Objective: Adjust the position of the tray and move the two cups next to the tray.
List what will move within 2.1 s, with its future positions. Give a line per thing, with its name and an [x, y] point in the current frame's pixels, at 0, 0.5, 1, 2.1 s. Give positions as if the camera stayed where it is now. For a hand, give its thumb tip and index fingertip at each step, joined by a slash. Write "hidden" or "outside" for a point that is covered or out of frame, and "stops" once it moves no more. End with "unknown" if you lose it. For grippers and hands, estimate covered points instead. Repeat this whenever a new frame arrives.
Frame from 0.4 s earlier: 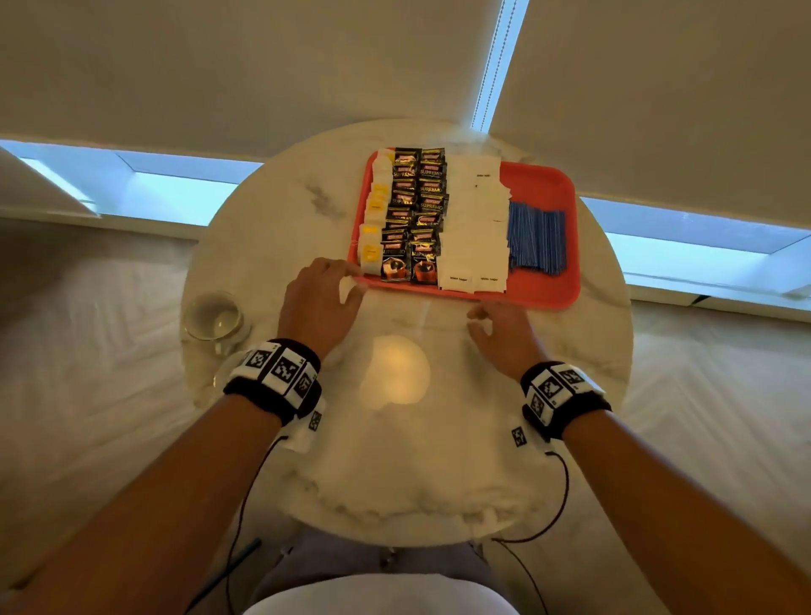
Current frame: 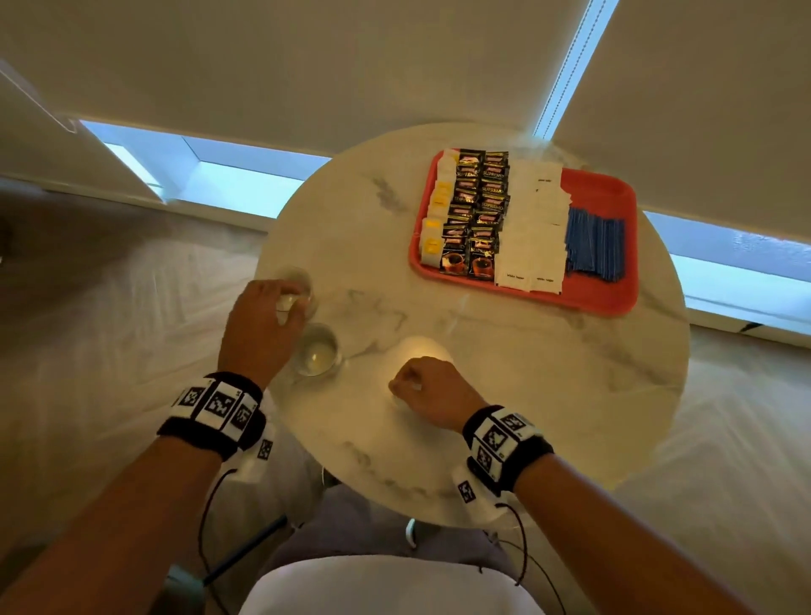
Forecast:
white cup: [293, 294] [285, 292] [289, 289] [340, 179]
white cup: [314, 351] [299, 351] [315, 346] [390, 185]
left hand: [303, 303]/[300, 292] [289, 311]/[281, 329] [281, 312]/[281, 320] [338, 191]/[331, 200]
right hand: [390, 383]/[398, 389] [277, 373]/[303, 398] [318, 373]/[316, 388] [388, 205]/[385, 224]

